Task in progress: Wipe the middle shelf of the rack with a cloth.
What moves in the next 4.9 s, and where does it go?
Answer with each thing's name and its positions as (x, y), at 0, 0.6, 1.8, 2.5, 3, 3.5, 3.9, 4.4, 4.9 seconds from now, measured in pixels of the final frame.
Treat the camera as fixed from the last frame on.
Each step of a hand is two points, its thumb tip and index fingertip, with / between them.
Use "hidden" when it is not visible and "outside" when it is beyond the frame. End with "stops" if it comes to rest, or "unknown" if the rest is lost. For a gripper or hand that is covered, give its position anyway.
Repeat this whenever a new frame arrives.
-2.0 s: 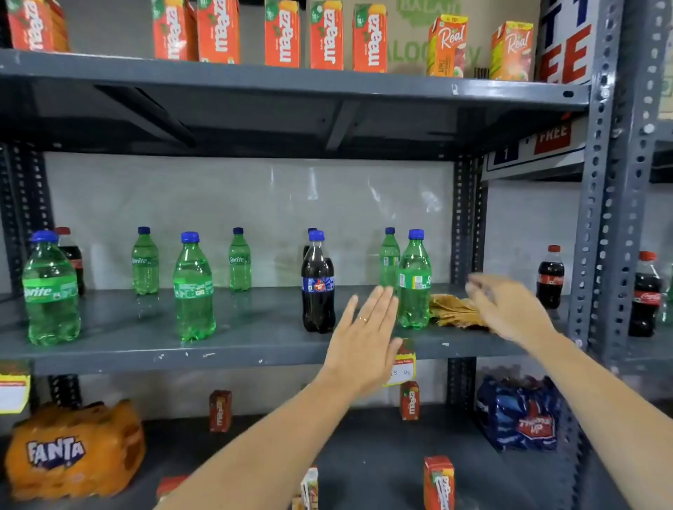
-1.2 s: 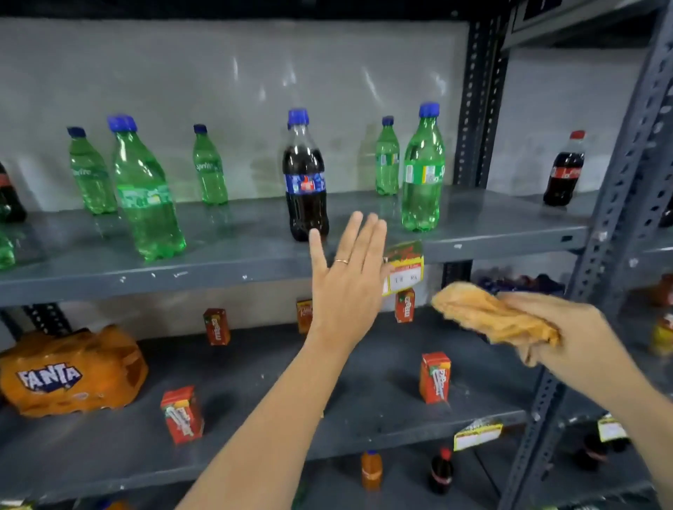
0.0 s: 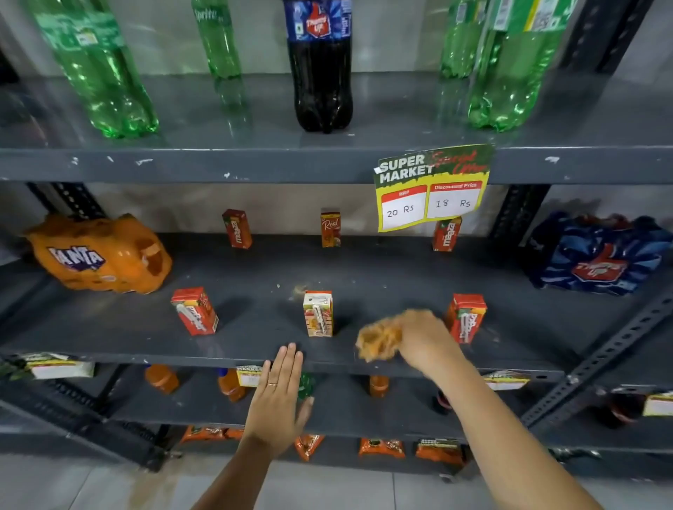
yellow-orange checked cloth: (382, 340) (409, 427) (375, 369) (380, 327) (224, 348) (245, 312) (226, 336) (225, 360) (249, 328)
left hand: (309, 396)/(296, 355) (295, 389)/(294, 356) (300, 387)/(294, 351) (301, 392)/(300, 350) (176, 380)/(195, 358) (152, 356)/(153, 325) stops
right hand: (408, 331)/(396, 329) (428, 411)/(402, 398) (386, 379)/(371, 377) (395, 338)/(388, 335) (242, 341)/(237, 340) (248, 322)/(253, 319) (232, 328)/(239, 334) (233, 365)/(236, 356) (255, 333)/(258, 331)

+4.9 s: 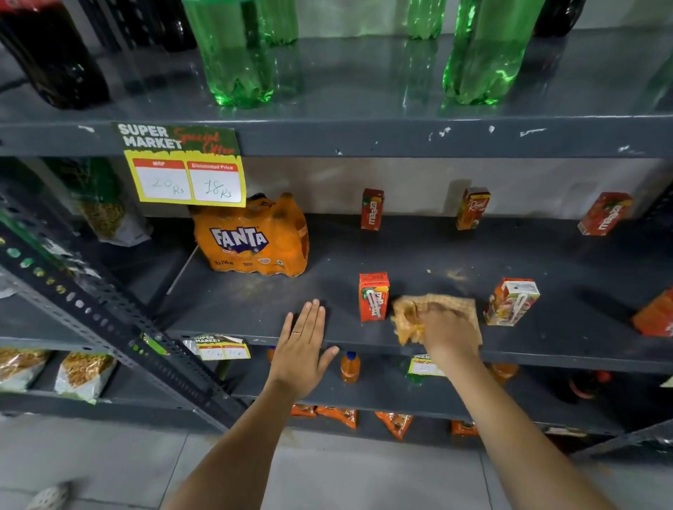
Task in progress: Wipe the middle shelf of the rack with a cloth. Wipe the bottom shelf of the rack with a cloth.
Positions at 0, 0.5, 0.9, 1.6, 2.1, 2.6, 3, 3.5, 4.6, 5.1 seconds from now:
yellow-orange checked cloth: (428, 315) (301, 327) (283, 323) (175, 306) (264, 305) (247, 300) (278, 296) (273, 340) (322, 264) (291, 292)
left hand: (335, 344)/(319, 307) (268, 362)/(252, 319) (235, 375)/(226, 330) (231, 371)/(226, 329) (230, 367)/(226, 328) (232, 370)/(225, 330) (228, 328)/(225, 295) (232, 313)/(234, 287) stops
right hand: (440, 322)/(432, 319) (320, 314)/(296, 303) (296, 333)/(277, 326) (191, 304)/(175, 309) (270, 290)/(250, 294) (270, 298)/(249, 300) (286, 285)/(279, 281) (292, 324)/(290, 332) (317, 270)/(315, 270) (301, 277)/(292, 274)

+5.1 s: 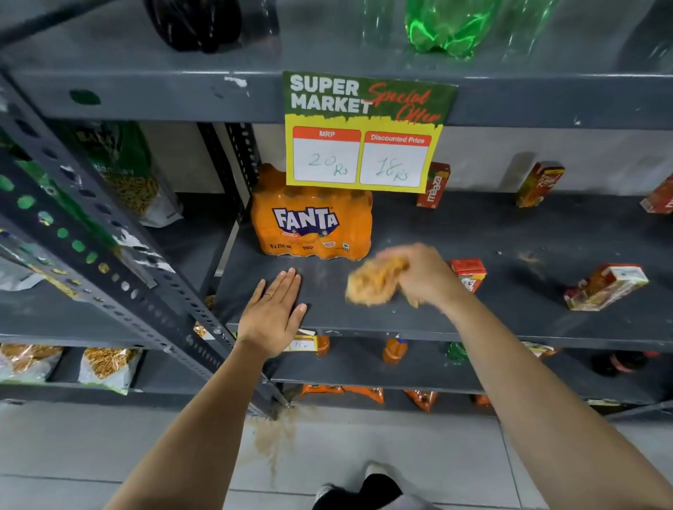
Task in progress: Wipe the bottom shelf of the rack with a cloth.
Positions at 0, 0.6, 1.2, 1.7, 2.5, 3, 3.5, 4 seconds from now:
yellow-orange checked cloth: (375, 281) (385, 358) (460, 204) (406, 243) (436, 246) (465, 193) (495, 268) (544, 239)
left hand: (301, 302)/(294, 273) (309, 304)/(305, 275) (390, 287)/(376, 263) stops
right hand: (388, 264)/(374, 260) (403, 369)/(374, 333) (486, 198)/(463, 193) (420, 238)/(405, 232) (448, 260)/(431, 248) (468, 181)/(475, 168) (513, 268)/(502, 268) (524, 241)/(533, 236)

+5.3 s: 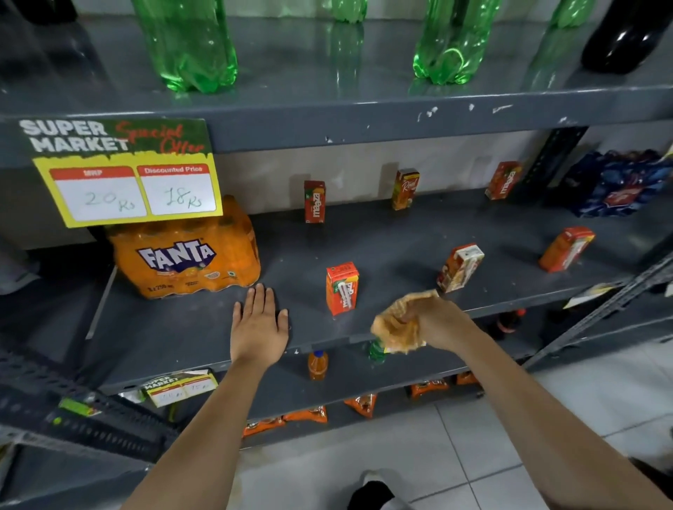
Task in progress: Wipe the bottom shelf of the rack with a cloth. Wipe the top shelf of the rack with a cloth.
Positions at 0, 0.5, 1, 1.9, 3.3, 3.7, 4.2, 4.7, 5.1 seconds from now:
yellow-orange checked cloth: (401, 324) (381, 268) (411, 286) (328, 333) (379, 294) (457, 363) (500, 292) (430, 220) (387, 237)
left hand: (281, 307)/(265, 286) (280, 307)/(265, 286) (280, 307)/(266, 285) (280, 307)/(266, 286) (282, 309)/(267, 288) (284, 310)/(273, 290) (416, 285)/(402, 269) (418, 289)/(404, 271) (419, 290)/(403, 272)
right hand: (420, 318)/(412, 316) (399, 260)/(395, 255) (429, 271)/(424, 276) (343, 329)/(335, 327) (400, 289)/(386, 290) (474, 344)/(453, 351) (518, 295)/(500, 297) (430, 211)/(422, 215) (398, 233)/(385, 239)

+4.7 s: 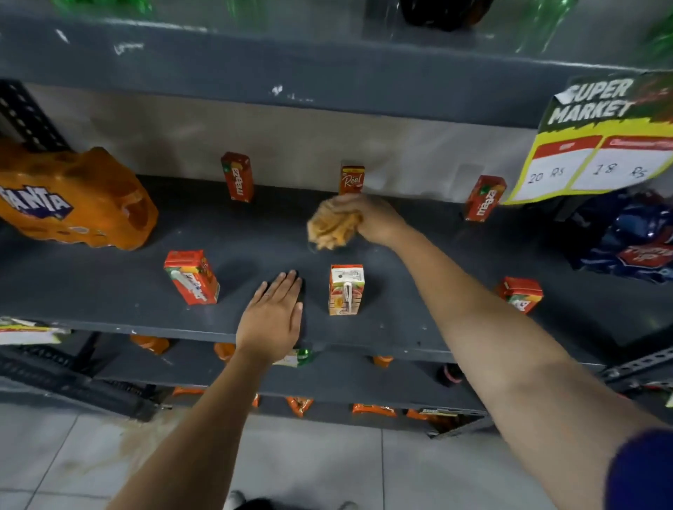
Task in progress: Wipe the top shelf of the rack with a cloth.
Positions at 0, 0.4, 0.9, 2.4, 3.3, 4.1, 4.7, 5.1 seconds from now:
yellow-orange checked cloth: (333, 225) (302, 234) (384, 235) (415, 315) (421, 295) (410, 319) (602, 296) (533, 277)
left hand: (297, 301)/(296, 276) (297, 303)/(296, 278) (298, 301)/(297, 278) (297, 303)/(297, 280) (296, 302)/(296, 277) (296, 301)/(296, 275) (451, 334)/(460, 314) (456, 333)/(452, 304)
right hand: (333, 214)/(326, 216) (315, 233)/(301, 236) (396, 215)/(392, 220) (438, 319)/(418, 311) (458, 298)/(434, 282) (432, 326)/(413, 316) (640, 308)/(624, 295) (528, 291)/(527, 277)

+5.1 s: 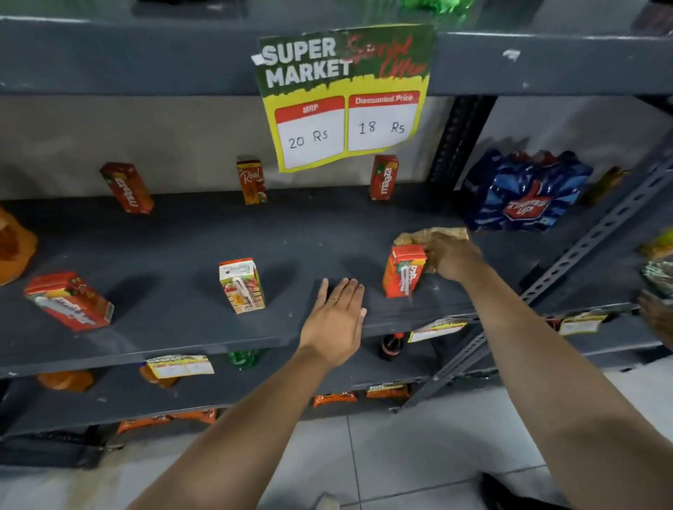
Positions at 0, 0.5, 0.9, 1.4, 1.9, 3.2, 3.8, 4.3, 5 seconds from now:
yellow-orange checked cloth: (429, 243) (437, 301) (437, 300) (406, 323) (444, 210) (417, 233) (447, 295) (504, 312) outside
left hand: (361, 308)/(357, 281) (360, 307)/(358, 281) (360, 307)/(359, 282) (359, 308)/(358, 283) (360, 307)/(358, 280) (359, 310)/(356, 287) (359, 307)/(357, 281) (381, 293)/(410, 230) outside/(348, 2)
right hand: (425, 257)/(426, 244) (449, 307)/(431, 301) (458, 290)/(431, 287) (425, 313)/(400, 315) (464, 206)/(455, 210) (430, 236)/(431, 230) (466, 316)/(442, 296) (526, 310)/(498, 257) outside

